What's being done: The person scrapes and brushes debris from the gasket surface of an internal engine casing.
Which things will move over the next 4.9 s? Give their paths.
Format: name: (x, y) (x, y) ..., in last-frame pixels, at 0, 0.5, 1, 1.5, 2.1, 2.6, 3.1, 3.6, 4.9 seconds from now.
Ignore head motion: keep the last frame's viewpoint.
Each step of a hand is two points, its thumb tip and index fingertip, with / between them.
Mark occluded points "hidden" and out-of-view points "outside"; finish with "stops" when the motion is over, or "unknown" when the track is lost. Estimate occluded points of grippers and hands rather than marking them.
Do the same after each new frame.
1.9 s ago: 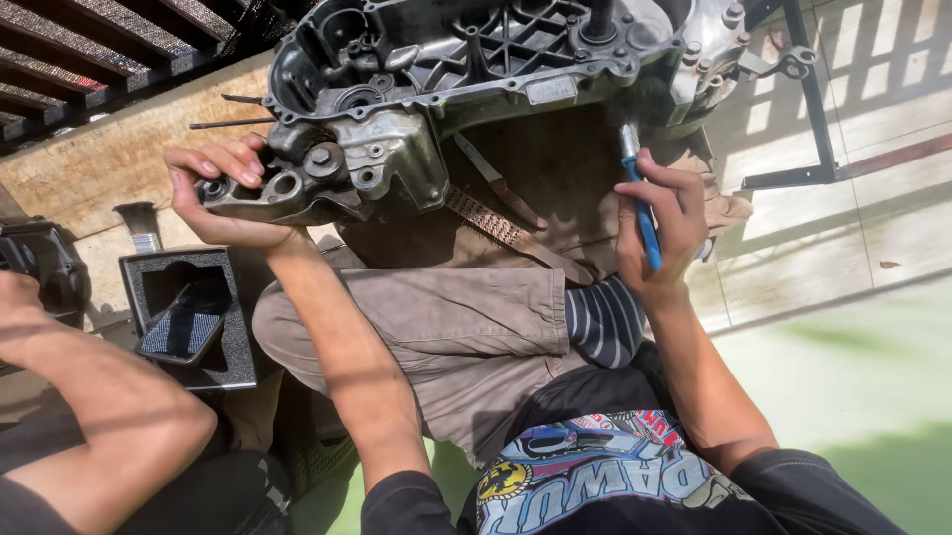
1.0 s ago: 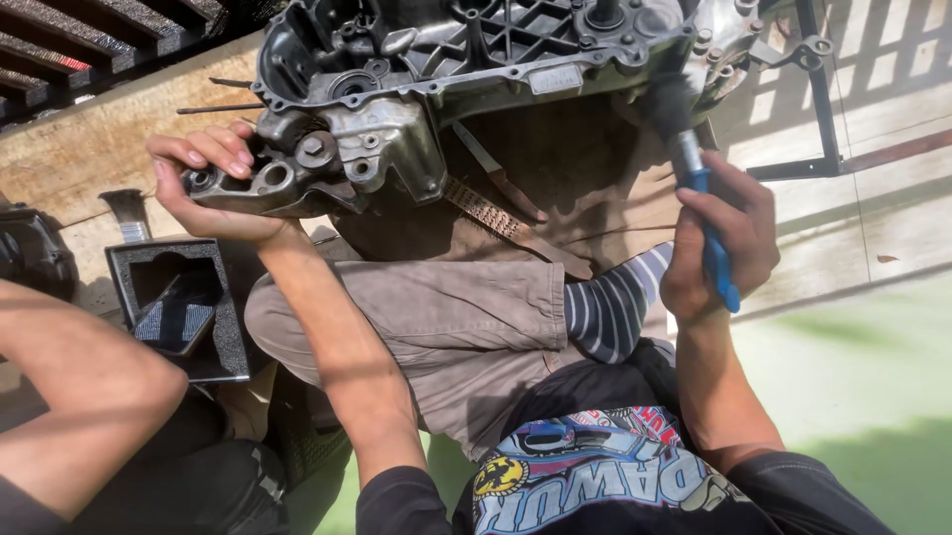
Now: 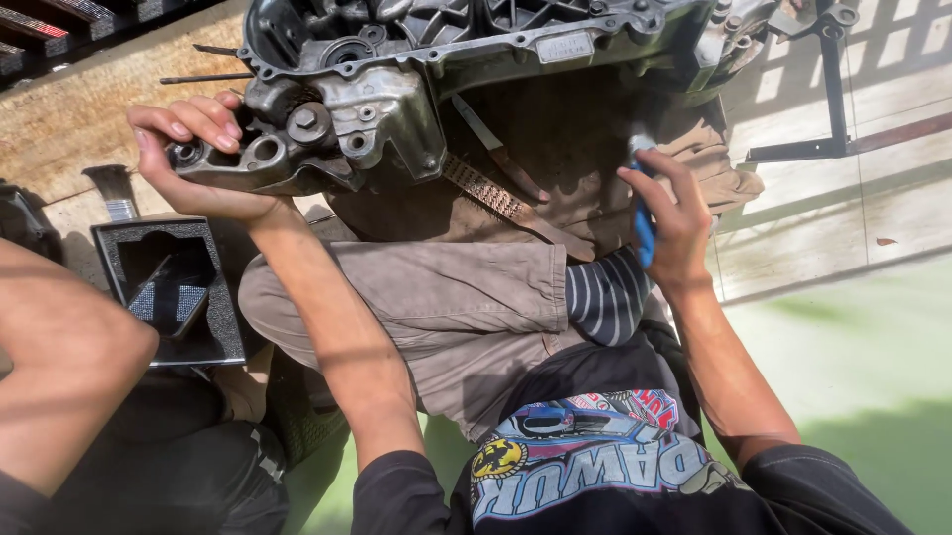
metal engine casing: (458, 59) (460, 66) (445, 69) (452, 41) (468, 41) (462, 52) (455, 49) (446, 50) (450, 56)
blue-handled paintbrush: (643, 186) (622, 219) stops
wooden-handled knife: (498, 150) (498, 150) (540, 210) (761, 217) (769, 178) (750, 172) (731, 181) (722, 171) (715, 189)
left hand: (139, 132)/(175, 131) (124, 125)/(164, 122) (92, 115)/(136, 115) (37, 84)/(97, 81) (75, 84)/(129, 79) (77, 83)/(129, 85) (68, 89)/(127, 83) (65, 84)/(125, 79) (67, 100)/(126, 91)
right hand: (641, 191)/(626, 173) (545, 206)/(538, 181) (539, 208)/(535, 178) (876, 186)/(882, 180) (747, 177)/(750, 194) (734, 152)/(724, 158) (712, 175)/(699, 188) (704, 179)/(684, 196) (696, 199)/(686, 208)

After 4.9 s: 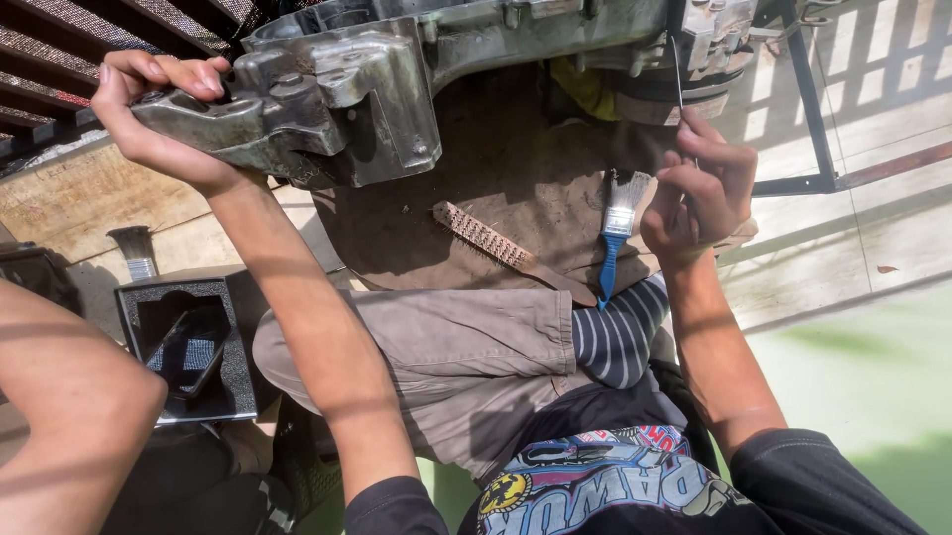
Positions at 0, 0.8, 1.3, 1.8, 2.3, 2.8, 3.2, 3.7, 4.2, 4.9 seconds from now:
wooden-handled knife: (683, 110) (696, 89) (695, 121) (683, 116) (688, 96) (707, 87) (701, 84) (699, 78) (702, 89) (677, 93)
right hand: (675, 157)/(667, 169) (696, 125)/(691, 139) (695, 151)/(694, 166) (673, 154)/(663, 172) (683, 138)/(667, 153) (705, 118)/(699, 134) (700, 110)/(696, 124) (700, 116)/(699, 123) (707, 114)/(712, 126) (709, 107)/(722, 124)

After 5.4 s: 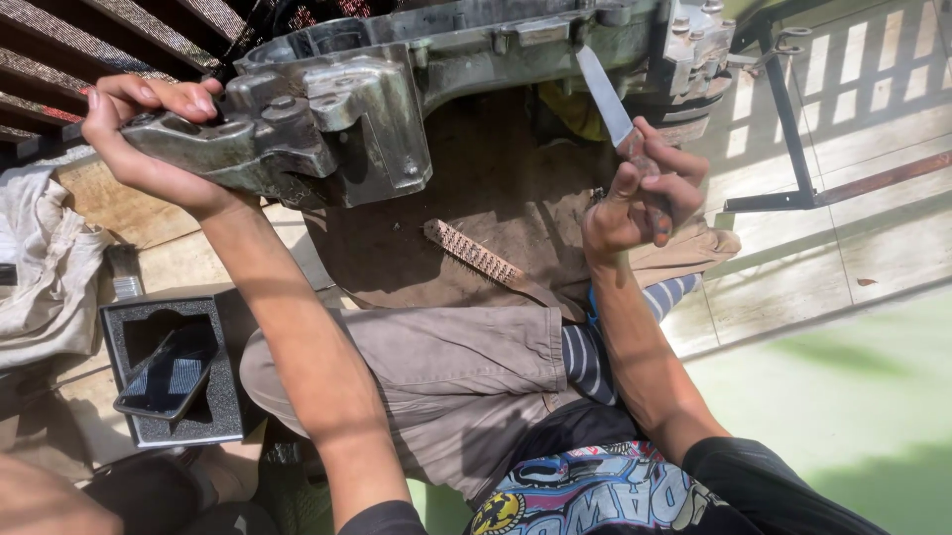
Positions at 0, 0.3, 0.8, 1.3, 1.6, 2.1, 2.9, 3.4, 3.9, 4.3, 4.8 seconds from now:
wooden-handled knife: (625, 138) (616, 142) (632, 135) (613, 145) (617, 145) (623, 145) (614, 152) (616, 148) (606, 149) (624, 147) (620, 148)
left hand: (80, 101)/(146, 102) (92, 100)/(149, 98) (95, 112)/(150, 105) (98, 103)/(158, 106) (99, 105)/(156, 99) (96, 108)/(155, 105) (101, 117)/(156, 112) (99, 113)/(156, 110) (102, 103)/(157, 102) (104, 112)/(160, 110) (108, 115)/(162, 110)
right hand: (628, 166)/(653, 173) (621, 172)/(648, 175) (631, 169)/(663, 172) (615, 178)/(640, 179) (618, 174)/(638, 176) (629, 163)/(645, 178) (624, 164)/(641, 181) (624, 163)/(637, 183) (616, 164)/(634, 181) (635, 162)/(648, 179) (632, 163)/(644, 184)

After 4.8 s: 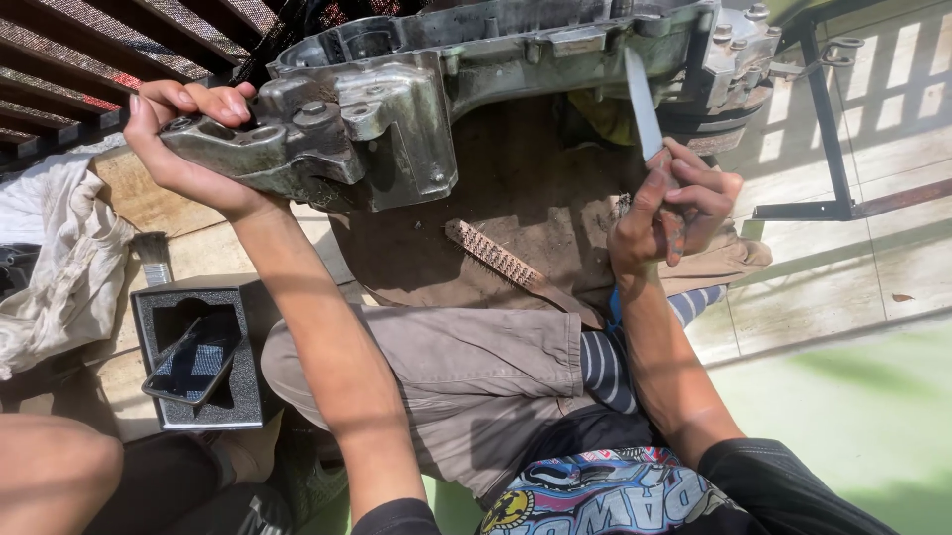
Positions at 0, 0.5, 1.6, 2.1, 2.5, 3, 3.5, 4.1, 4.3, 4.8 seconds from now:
wooden-handled knife: (653, 152) (644, 154) (655, 158) (642, 157) (641, 159) (637, 158) (631, 162) (630, 163) (646, 160) (635, 162)
right hand: (664, 169)/(676, 191) (650, 172)/(667, 190) (654, 175)/(668, 193) (645, 175)/(666, 162) (640, 179)/(642, 172) (637, 179)/(640, 174) (631, 175)/(631, 175) (631, 181)/(628, 177) (646, 177)/(643, 171) (633, 184)/(630, 175)

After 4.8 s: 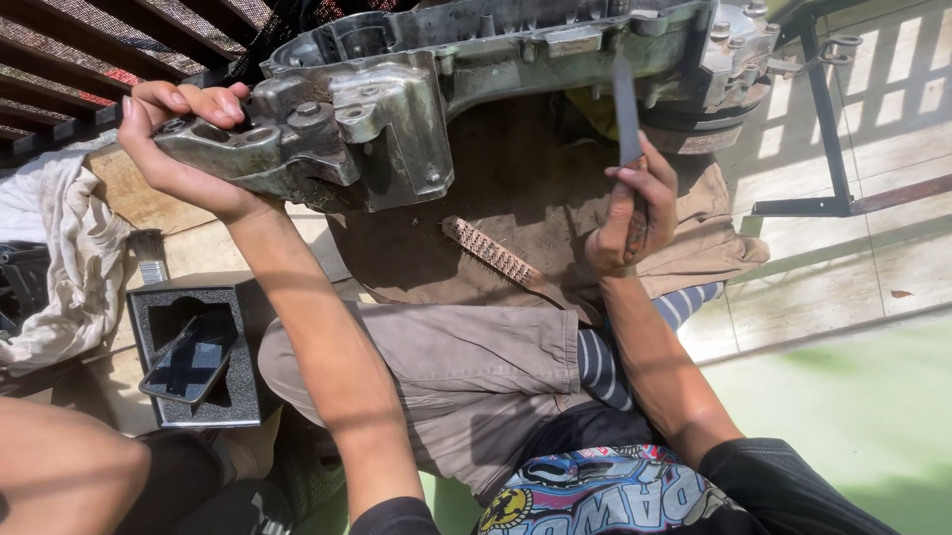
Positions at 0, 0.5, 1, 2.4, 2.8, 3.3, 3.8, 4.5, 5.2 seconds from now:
wooden-handled knife: (631, 156) (611, 159) (618, 158) (624, 154) (616, 159) (627, 157) (631, 158) (633, 154) (621, 156)
right hand: (629, 179)/(625, 170) (603, 180)/(600, 174) (612, 182)/(606, 174) (617, 185)/(620, 156) (612, 190)/(612, 165) (622, 189)/(622, 163) (624, 189)/(625, 165) (623, 188)/(622, 163) (619, 192)/(610, 170)

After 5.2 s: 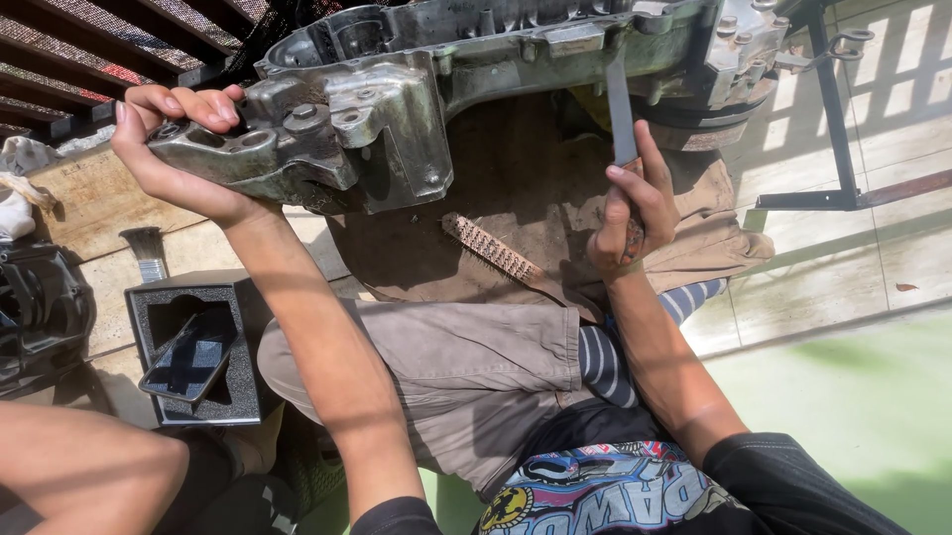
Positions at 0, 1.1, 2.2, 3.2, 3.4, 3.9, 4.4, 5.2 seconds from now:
right hand: (623, 191)/(615, 168) (620, 189)/(613, 176) (627, 177)/(619, 170) (632, 178)/(624, 166) (630, 181)/(626, 169) (624, 181)/(620, 171) (629, 174)/(625, 166) (640, 175)/(637, 161)

